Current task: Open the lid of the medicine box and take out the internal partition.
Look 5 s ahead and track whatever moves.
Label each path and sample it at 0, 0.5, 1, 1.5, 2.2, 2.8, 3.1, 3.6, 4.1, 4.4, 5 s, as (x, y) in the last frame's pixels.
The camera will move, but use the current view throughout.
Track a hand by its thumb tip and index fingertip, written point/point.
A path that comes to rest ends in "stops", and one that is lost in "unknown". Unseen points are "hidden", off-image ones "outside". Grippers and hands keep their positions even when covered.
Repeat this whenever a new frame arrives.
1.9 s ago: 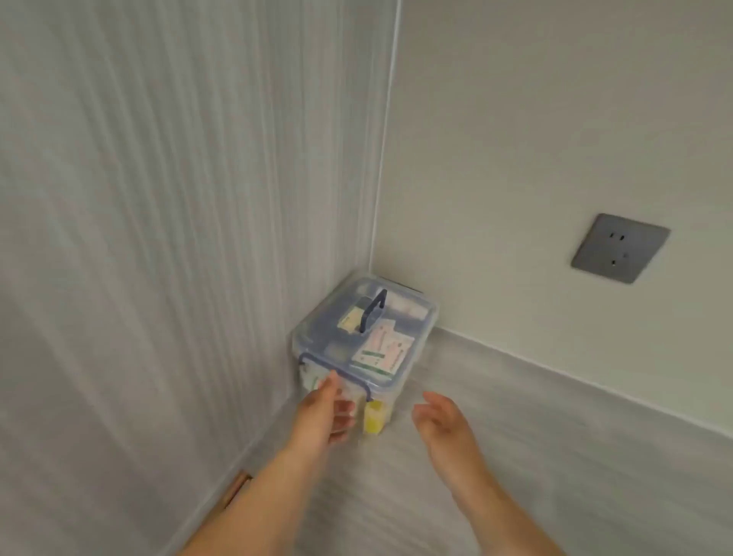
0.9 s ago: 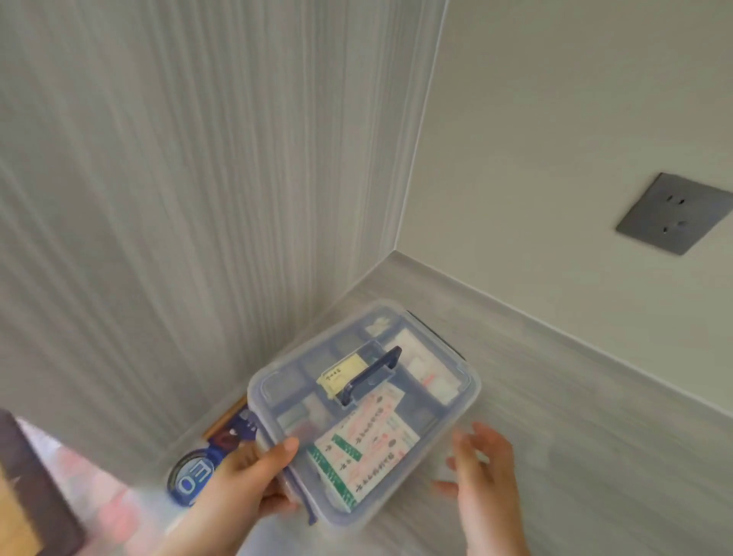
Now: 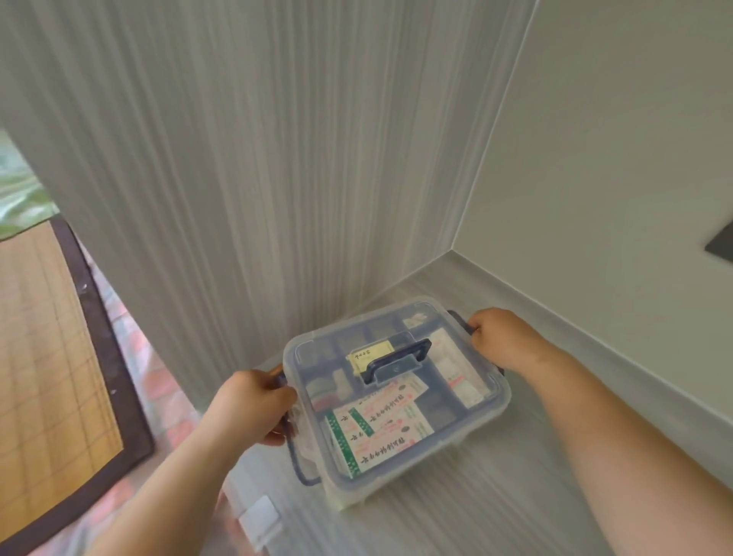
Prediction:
clear lid with blue handle: (395, 384) (397, 386) (399, 384) (522, 298) (483, 317) (482, 306) (485, 311) stops
blue partition tray: (395, 394) (392, 392) (392, 392) (392, 392) (392, 392) (392, 392) (392, 392) (363, 384) (375, 351) (432, 313) (580, 428)
left hand: (284, 392)/(297, 399) (282, 432)/(301, 432) (263, 378)/(270, 358) (371, 309)/(378, 289) (374, 309)/(384, 306) (343, 306)/(346, 307) (332, 337)/(325, 308) (336, 401)/(331, 404) (324, 371)/(324, 376) (386, 350)/(343, 290) (437, 421)/(447, 375)
right hand: (466, 319)/(471, 349) (485, 317)/(489, 304) (398, 356)/(387, 346) (539, 270)/(534, 275) (492, 299)/(485, 298) (482, 308)/(496, 284) (474, 327)/(474, 289) (395, 350)/(375, 334) (398, 319)/(383, 304) (460, 294)/(452, 275) (617, 432)/(607, 415)

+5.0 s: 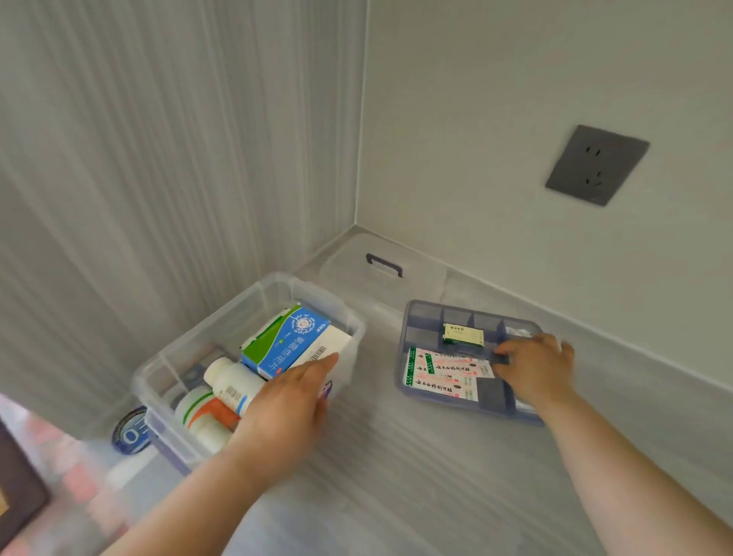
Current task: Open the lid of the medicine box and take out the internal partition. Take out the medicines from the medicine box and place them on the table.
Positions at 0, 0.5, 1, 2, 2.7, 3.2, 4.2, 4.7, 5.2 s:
blue partition tray: (472, 360) (472, 380) (472, 379) (431, 373) stops
blue and green medicine carton: (284, 340) (284, 340) (284, 340) (290, 364) (438, 421) (406, 450) stops
bunch of white and green sachets: hidden hidden hidden hidden (271, 362) (271, 362) (278, 370) (326, 316) (390, 496)
left hand: (328, 384)/(334, 338) (323, 381)/(334, 338) (315, 381)/(330, 335) (224, 435)/(240, 451) (311, 459)/(309, 430) (277, 444)/(290, 440) (212, 447)/(237, 454) (212, 443)/(235, 454) (212, 439)/(236, 450)
right hand: (495, 355)/(490, 343) (497, 379)/(491, 376) (506, 377)/(503, 357) (274, 382)/(264, 344) (425, 412)/(417, 385) (399, 386)/(392, 369) (277, 379)/(269, 362) (320, 316)/(319, 306) (371, 488)/(374, 478)

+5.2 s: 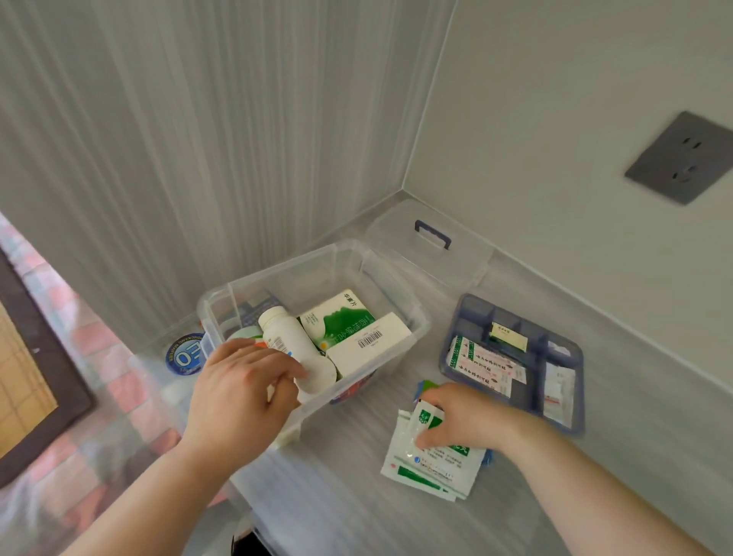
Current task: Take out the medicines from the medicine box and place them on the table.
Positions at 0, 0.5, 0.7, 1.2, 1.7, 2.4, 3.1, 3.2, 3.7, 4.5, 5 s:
white and green lozenge carton: (337, 321) (337, 321) (331, 328) (334, 329) (341, 289) (426, 506) (413, 488) stops
yellow medicine carton: hidden hidden hidden (328, 329) (328, 329) (328, 329) (324, 334) (325, 341) (334, 335) (481, 290) outside
white pill bottle: (287, 337) (287, 337) (287, 337) (266, 332) (286, 357) (282, 352) (285, 354) (286, 358) (285, 358) (272, 330) (264, 316)
left hand: (285, 372)/(299, 386) (283, 371)/(296, 388) (286, 374)/(297, 388) (286, 354)/(300, 369) (279, 315)/(290, 311) (260, 329)/(296, 320) (257, 334)/(278, 351) (259, 337)/(280, 354) (264, 334)/(282, 351) (316, 333)/(305, 347) (348, 342)/(317, 360)
right hand: (413, 443)/(417, 434) (343, 293)/(325, 288) (325, 322)/(305, 308) (321, 336)/(311, 323) (329, 286)/(324, 274) (401, 495)/(387, 448) (317, 311)/(296, 300) (321, 333)/(303, 312) (335, 319)/(321, 310) (485, 284)/(486, 255) outside/(659, 534)

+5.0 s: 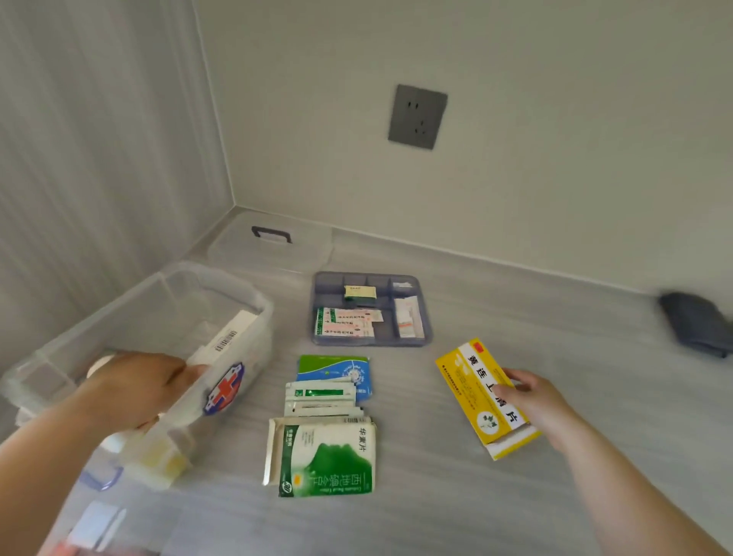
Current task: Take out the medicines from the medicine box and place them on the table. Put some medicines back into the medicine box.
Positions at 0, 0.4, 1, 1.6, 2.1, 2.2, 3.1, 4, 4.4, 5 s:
bunch of white and green sachets: (322, 400) (322, 400) (322, 400) (322, 400) (322, 400) (322, 400) (322, 400) (322, 400) (322, 400) (319, 428)
white and green lozenge carton: (323, 457) (323, 457) (323, 457) (326, 462) (330, 452) (331, 449) (290, 290) (183, 354) (175, 354) (153, 340)
yellow medicine carton: (487, 398) (492, 392) (504, 381) (483, 379) stops
white pill bottle: (109, 370) (106, 368) (95, 374) (129, 404) (126, 402) (127, 401) (78, 378) (73, 370) (71, 368) (82, 373)
left hand: (202, 351)/(181, 384) (198, 352)/(180, 386) (192, 360)/(175, 388) (132, 392)/(153, 382) (122, 389)/(148, 379) (123, 389)/(149, 379) (111, 379)/(141, 392) (117, 385)/(143, 399) (114, 380)/(147, 397) (127, 374)/(161, 380)
right hand: (491, 391)/(489, 375) (449, 406)/(463, 361) (468, 375)/(479, 344) (332, 465)/(320, 393) (330, 450)/(332, 402) (332, 444)/(332, 406) (304, 286)/(293, 264) (164, 346)/(159, 323) (177, 337)/(162, 316) (315, 434)/(292, 368)

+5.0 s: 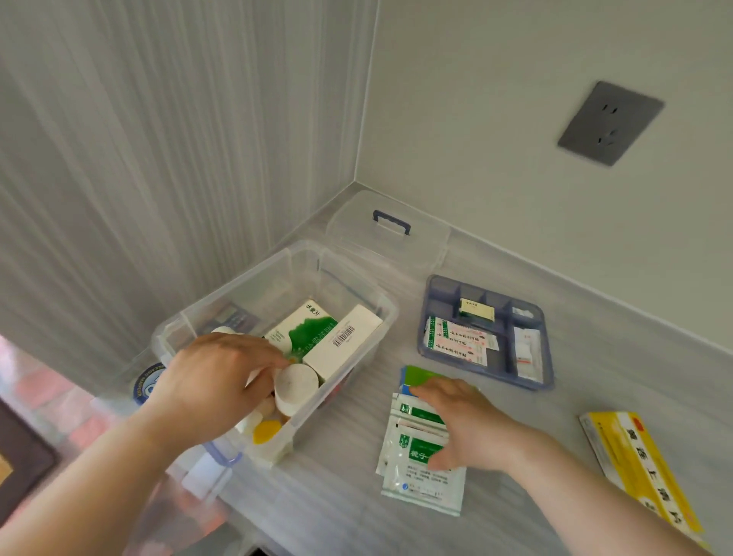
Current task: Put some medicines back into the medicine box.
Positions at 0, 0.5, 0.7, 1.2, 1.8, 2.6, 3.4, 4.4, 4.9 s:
blue and green medicine carton: (424, 383) (431, 389) (438, 392) (456, 362) (303, 303) (294, 337) (294, 337) (294, 337) hidden
bunch of white and green sachets: (423, 455) (418, 467) (418, 467) (418, 467) (418, 467) (418, 467) (416, 469) (338, 262) (300, 327)
white pill bottle: (234, 344) (232, 342) (232, 341) (229, 340) (236, 343) (237, 342) (241, 361) (242, 350) (241, 350)
left hand: (276, 360)/(291, 365) (265, 366)/(286, 361) (266, 365)/(287, 361) (263, 370)/(283, 369) (257, 366)/(277, 383) (266, 358)/(287, 363) (283, 366)/(281, 366) (259, 387)/(275, 405) (264, 395)/(278, 407)
right hand: (419, 462)/(402, 379) (425, 434)/(417, 364) (446, 413)/(433, 366) (477, 385)/(466, 322) (342, 292)/(296, 264) (373, 303)/(360, 277) (416, 484)/(413, 408) (344, 278)/(340, 253) (298, 331)/(287, 316)

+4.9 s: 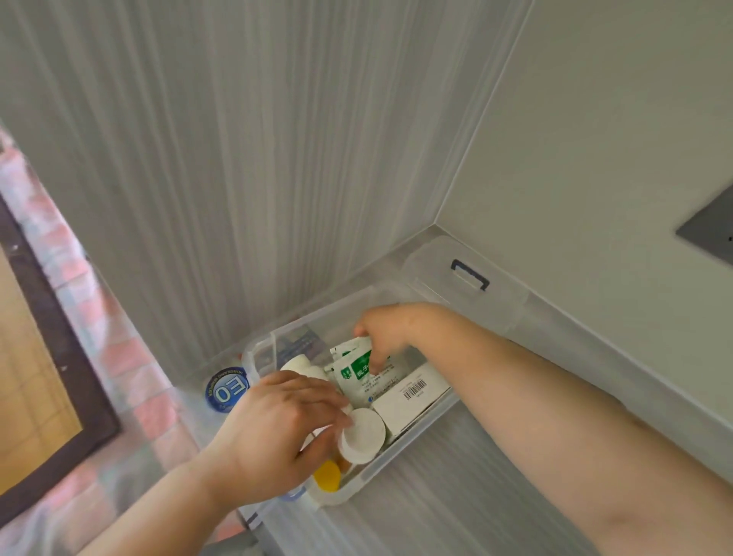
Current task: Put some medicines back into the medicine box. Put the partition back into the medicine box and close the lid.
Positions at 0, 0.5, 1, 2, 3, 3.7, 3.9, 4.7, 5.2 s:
clear plastic medicine box: (355, 390) (355, 395) (389, 375) (392, 382) stops
blue partition tray: (561, 422) (561, 422) (561, 422) (556, 417) (452, 342) (396, 358) stops
bunch of white and green sachets: (369, 367) (411, 366) (411, 366) (411, 366) hidden hidden hidden hidden hidden
white pill bottle: (312, 377) (359, 349) (359, 349) (359, 349) hidden hidden hidden hidden hidden
left hand: (344, 441)/(350, 454) (302, 417)/(248, 351) (324, 339)/(332, 285) (420, 381)/(398, 400) (315, 349)/(297, 317) (316, 361)/(314, 320) (316, 358)/(313, 316) (364, 356)/(350, 305) (378, 317)/(381, 294)
right hand: (370, 372)/(359, 352) (432, 337)/(420, 297) (471, 379)/(485, 351) (579, 423)/(566, 406) (488, 344)/(468, 324) (426, 349)/(409, 340) (424, 352)/(407, 334) (460, 357)/(478, 317) (490, 309)/(493, 297)

